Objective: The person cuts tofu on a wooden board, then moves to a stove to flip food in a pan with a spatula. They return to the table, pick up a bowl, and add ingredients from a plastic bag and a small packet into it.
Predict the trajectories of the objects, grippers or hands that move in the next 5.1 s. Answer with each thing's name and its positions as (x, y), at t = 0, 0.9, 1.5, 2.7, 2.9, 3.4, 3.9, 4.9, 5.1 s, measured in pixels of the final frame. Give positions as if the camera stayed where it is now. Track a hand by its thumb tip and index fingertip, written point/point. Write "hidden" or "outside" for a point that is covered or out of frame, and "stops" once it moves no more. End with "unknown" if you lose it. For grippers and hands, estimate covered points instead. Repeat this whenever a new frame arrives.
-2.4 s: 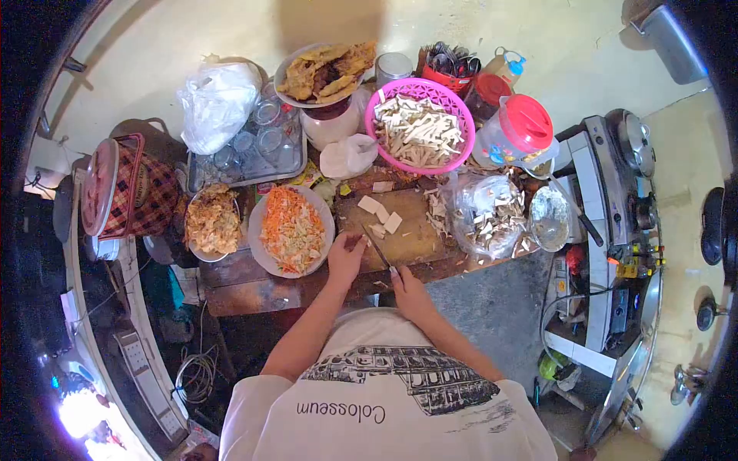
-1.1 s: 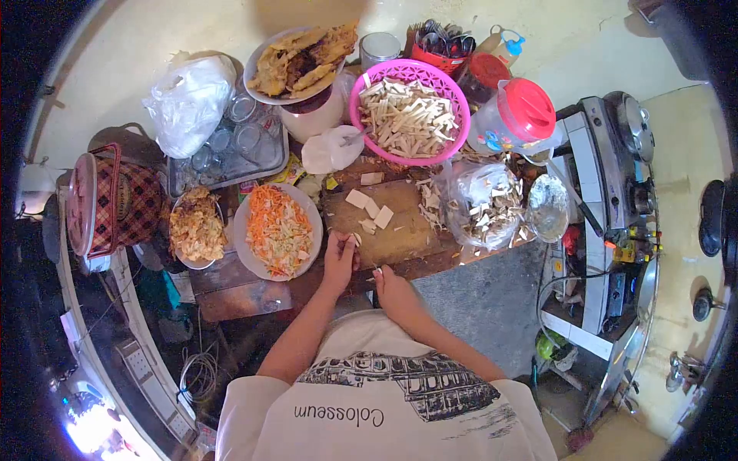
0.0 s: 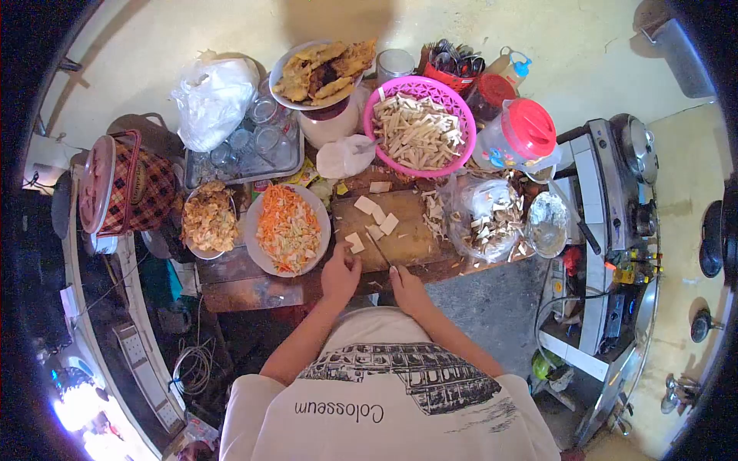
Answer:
kitchen knife: (381, 251) (369, 259) hidden (368, 258) (368, 258) (376, 269) (374, 266) (370, 258) (370, 258)
left hand: (358, 259)/(346, 245) (356, 256)/(349, 240) (385, 264)/(400, 241) (353, 259)/(352, 241) (354, 258)/(352, 243) (378, 255)/(379, 230) (390, 258)/(405, 235) (361, 255)/(354, 236) (393, 254)/(395, 228)
right hand: (392, 271)/(395, 274) (375, 275)/(384, 279) (376, 278)/(381, 280) (378, 279)/(385, 283) (378, 278)/(385, 284) (378, 277)/(385, 280) stops

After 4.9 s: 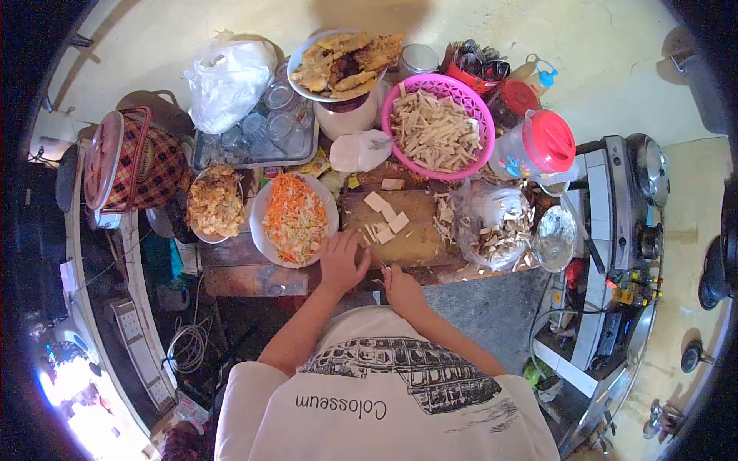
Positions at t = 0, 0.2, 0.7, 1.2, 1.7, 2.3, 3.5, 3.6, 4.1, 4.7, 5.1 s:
kitchen knife: (376, 256) (376, 256) (377, 256) (378, 255) (375, 257) hidden (418, 230) (425, 228) (436, 233) (425, 229) (418, 234)
left hand: (367, 253)/(363, 233) (400, 254)/(404, 229) (397, 257)/(411, 231) (361, 247)/(354, 228) (361, 247)/(357, 230) (399, 255)/(409, 234) (373, 247)/(363, 230) (374, 246)/(364, 230) (372, 245)/(370, 231) stops
right hand: (384, 271)/(393, 273) (385, 273)/(393, 274) (384, 273)/(391, 273) (385, 271)/(392, 275) (382, 273)/(390, 278) (382, 275)/(388, 275) (429, 252)/(426, 257) (436, 250)/(433, 256) (452, 251)/(447, 255) (440, 250)/(436, 253) (430, 256)/(427, 260)

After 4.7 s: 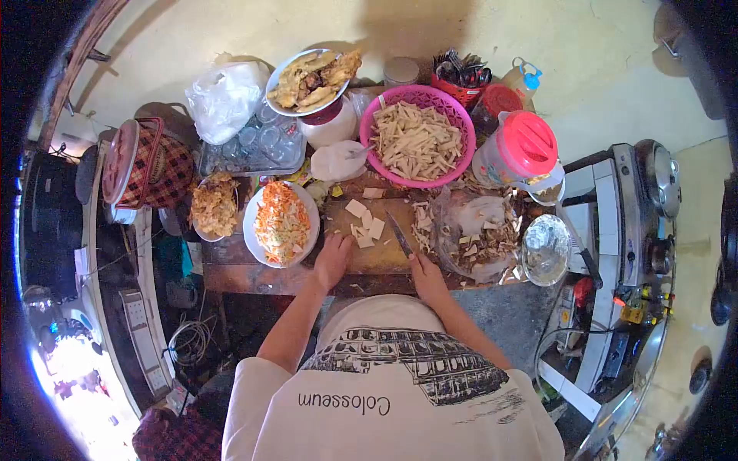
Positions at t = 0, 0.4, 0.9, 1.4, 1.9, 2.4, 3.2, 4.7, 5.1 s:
kitchen knife: (400, 236) (393, 241) (390, 246) (390, 244) (365, 263) (371, 253) (362, 256) (365, 270) (358, 260)
large white tofu slice: (356, 209) (356, 209) (356, 209) (356, 209) (355, 208) (343, 222) (343, 242) stops
left hand: (347, 252)/(349, 238) (349, 250)/(349, 235) (349, 246)/(349, 234) (349, 237)/(347, 215) (348, 220)/(350, 204) (341, 224)/(339, 211) (346, 252)/(337, 232) (379, 254)/(392, 233) (340, 252)/(335, 232)
right hand: (413, 257)/(413, 261) (402, 262)/(403, 268) (395, 267)/(398, 270) (397, 268)/(399, 273) (372, 276)/(380, 273) (381, 267)/(389, 272) (372, 275)/(379, 275) (364, 273)/(373, 278) (364, 273)/(372, 279)

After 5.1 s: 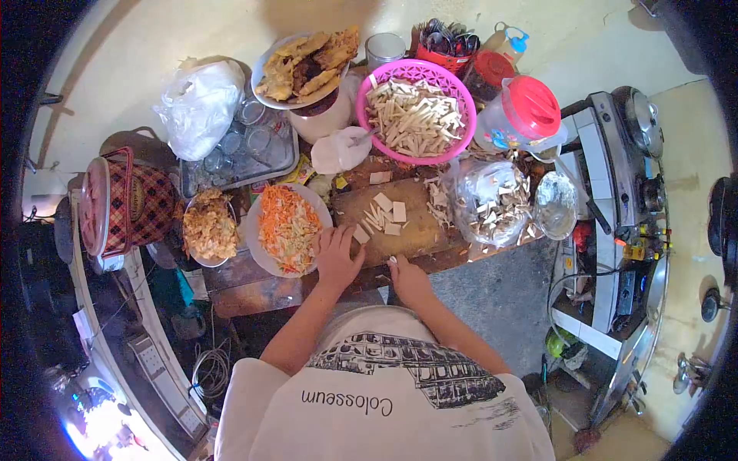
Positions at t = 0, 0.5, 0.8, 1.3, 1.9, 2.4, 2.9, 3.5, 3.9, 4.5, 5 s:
kitchen knife: (381, 250) (376, 254) (380, 259) (385, 265) (382, 253) (376, 253) (381, 267) (384, 262) (371, 255) (383, 264) (383, 262)
left hand: (363, 246)/(353, 227) (359, 248)/(351, 231) (373, 246)/(367, 222) (399, 249)/(411, 223) (373, 231)/(369, 211) (357, 236)/(353, 218) (401, 248)/(412, 218) (397, 233)/(403, 205) (331, 222)/(321, 195) (395, 243)/(403, 215) (400, 243)/(411, 220)

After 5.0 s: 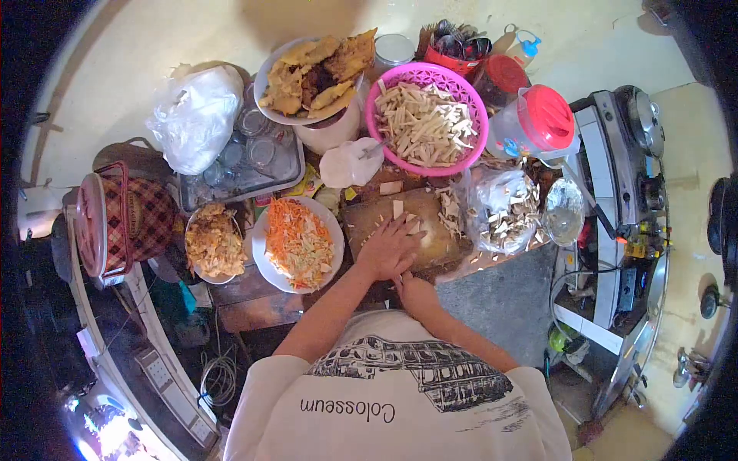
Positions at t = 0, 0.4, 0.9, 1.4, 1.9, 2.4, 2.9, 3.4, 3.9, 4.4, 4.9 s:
kitchen knife: (396, 274) (396, 272) (402, 263) (439, 248) (425, 264) (402, 256) (396, 259) (399, 263) (401, 268) (393, 261) (399, 265)
small white tofu slice: (398, 209) (398, 209) (398, 209) (398, 209) (398, 210) (373, 249) stops
left hand: (414, 257)/(424, 233) (403, 238)/(398, 215) (370, 260)/(358, 246) (389, 238)/(373, 218) (399, 211)/(393, 202) (380, 267)/(374, 256) (379, 264)/(369, 250) (392, 254)/(380, 233) (412, 246)/(414, 217) (371, 256)/(365, 245) (393, 257)/(389, 239)
right hand: (395, 282)/(405, 275) (399, 277)/(407, 276) (415, 279)/(425, 278) (448, 267)/(447, 270) (442, 283)/(445, 282) (416, 267)/(421, 265) (412, 272)/(417, 270) (406, 271)/(414, 272) (404, 274)/(415, 274) (404, 272)/(414, 268) (404, 272)/(414, 268)

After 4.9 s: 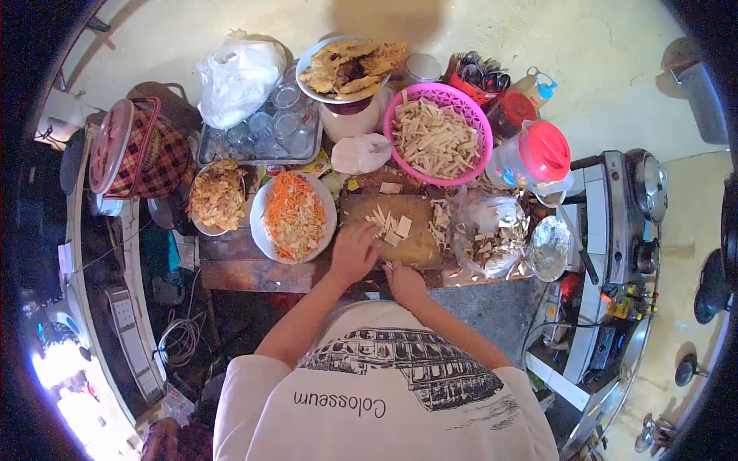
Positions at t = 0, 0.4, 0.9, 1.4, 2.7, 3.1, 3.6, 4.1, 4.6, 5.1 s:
left hand: (378, 246)/(378, 229) (395, 251)/(404, 225) (359, 240)/(352, 223) (357, 247)/(348, 234) (399, 248)/(404, 222) (394, 250)/(404, 224) (381, 236)/(380, 215) (352, 250)/(345, 236) (351, 250)/(346, 238) (356, 249)/(352, 236)

